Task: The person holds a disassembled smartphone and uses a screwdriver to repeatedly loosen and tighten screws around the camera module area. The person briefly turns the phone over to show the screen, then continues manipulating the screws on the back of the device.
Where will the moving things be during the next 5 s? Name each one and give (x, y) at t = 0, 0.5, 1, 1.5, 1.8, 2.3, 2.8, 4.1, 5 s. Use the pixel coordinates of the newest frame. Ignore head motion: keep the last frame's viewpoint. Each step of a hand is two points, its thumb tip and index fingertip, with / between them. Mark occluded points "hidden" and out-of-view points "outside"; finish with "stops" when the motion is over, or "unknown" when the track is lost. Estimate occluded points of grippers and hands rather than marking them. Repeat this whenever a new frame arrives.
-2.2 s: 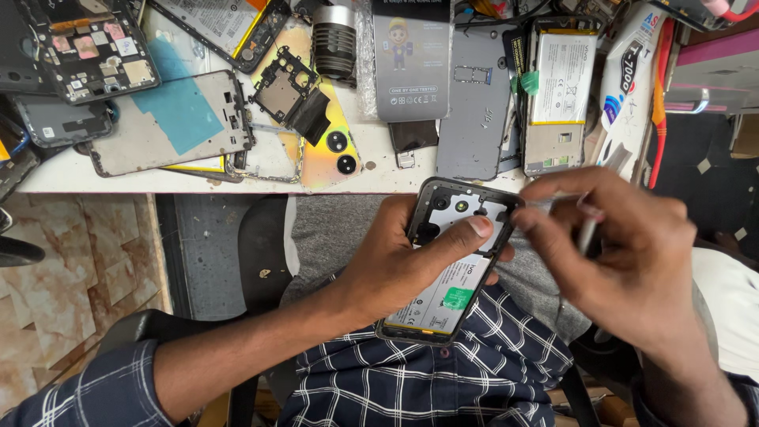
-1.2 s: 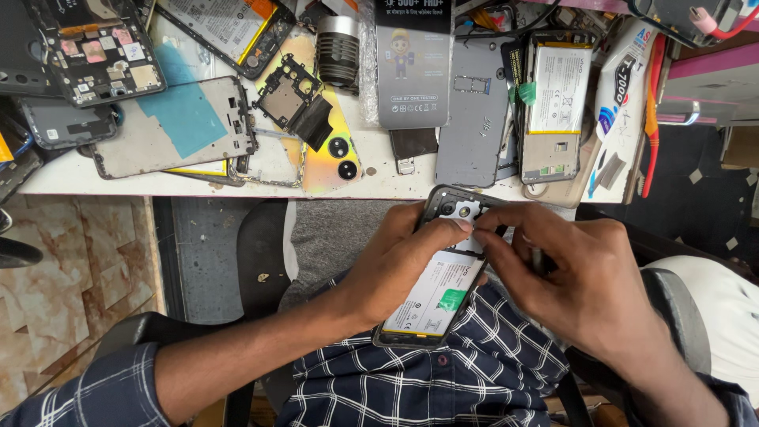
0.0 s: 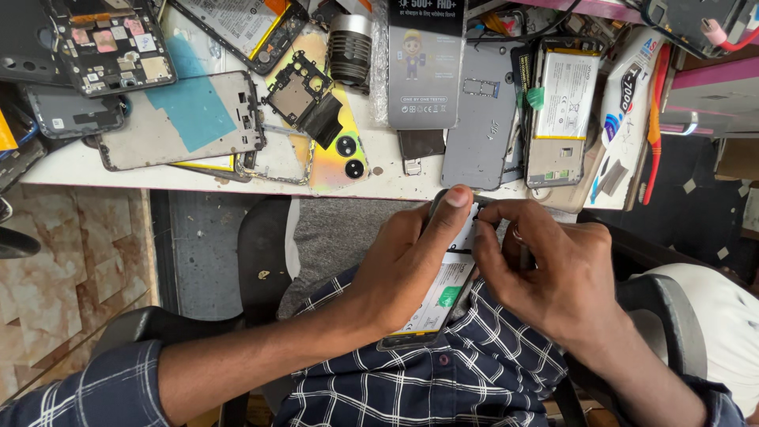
silver precision screwdriver with red cap: (524, 255) (524, 260) (524, 265) (537, 266) (647, 204) (601, 281) (601, 277) (569, 256) (574, 240)
left hand: (457, 199)/(460, 257) (463, 210)/(454, 264) (466, 219)/(473, 248) (477, 229)/(477, 251) (480, 224)/(497, 237) (489, 218)/(512, 225) (489, 222)/(509, 229) (480, 229)/(486, 243) (472, 223)/(475, 239)
right hand: (482, 232)/(491, 216) (472, 234)/(490, 219) (488, 245)/(486, 214) (504, 247)/(492, 218) (641, 197)/(637, 184) (566, 270)/(650, 265) (563, 264)/(650, 265) (520, 277)/(569, 236) (525, 224)/(586, 221)

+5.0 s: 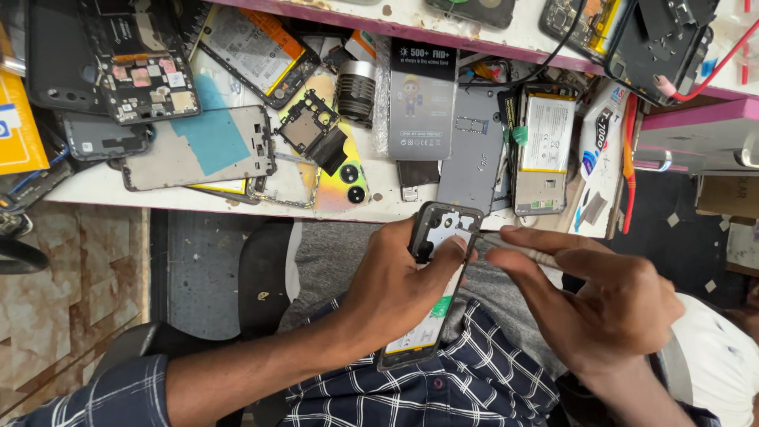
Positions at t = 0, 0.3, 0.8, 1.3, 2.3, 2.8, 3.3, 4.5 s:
silver precision screwdriver with red cap: (551, 260) (543, 251) (539, 259) (540, 249) (543, 158) (562, 176) hidden (503, 162)
left hand: (462, 245)/(464, 261) (459, 240)/(467, 254) (458, 242)/(464, 263) (457, 240)/(466, 257) (455, 230)/(461, 244) (453, 226)/(462, 237) (450, 224)/(459, 232) (447, 223)/(457, 231)
right hand: (509, 246)/(560, 243) (503, 251)/(551, 243) (494, 255)/(557, 245) (516, 242)/(570, 238) (538, 156)/(567, 153) (538, 164)/(536, 155) (492, 170)/(490, 156) (493, 170)/(501, 158)

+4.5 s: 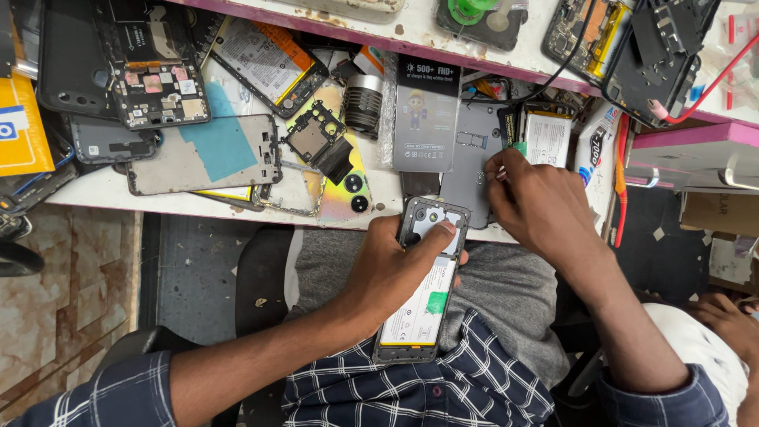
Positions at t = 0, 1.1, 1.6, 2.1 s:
silver precision screwdriver with red cap: (502, 174) (521, 184) (496, 226) (489, 235)
left hand: (450, 229)/(458, 238) (450, 227)/(460, 240) (454, 247)/(451, 268) (450, 249)/(444, 255)
right hand: (493, 181)/(499, 171) (500, 181)/(499, 182) (470, 228)/(476, 213) (461, 231)/(466, 215)

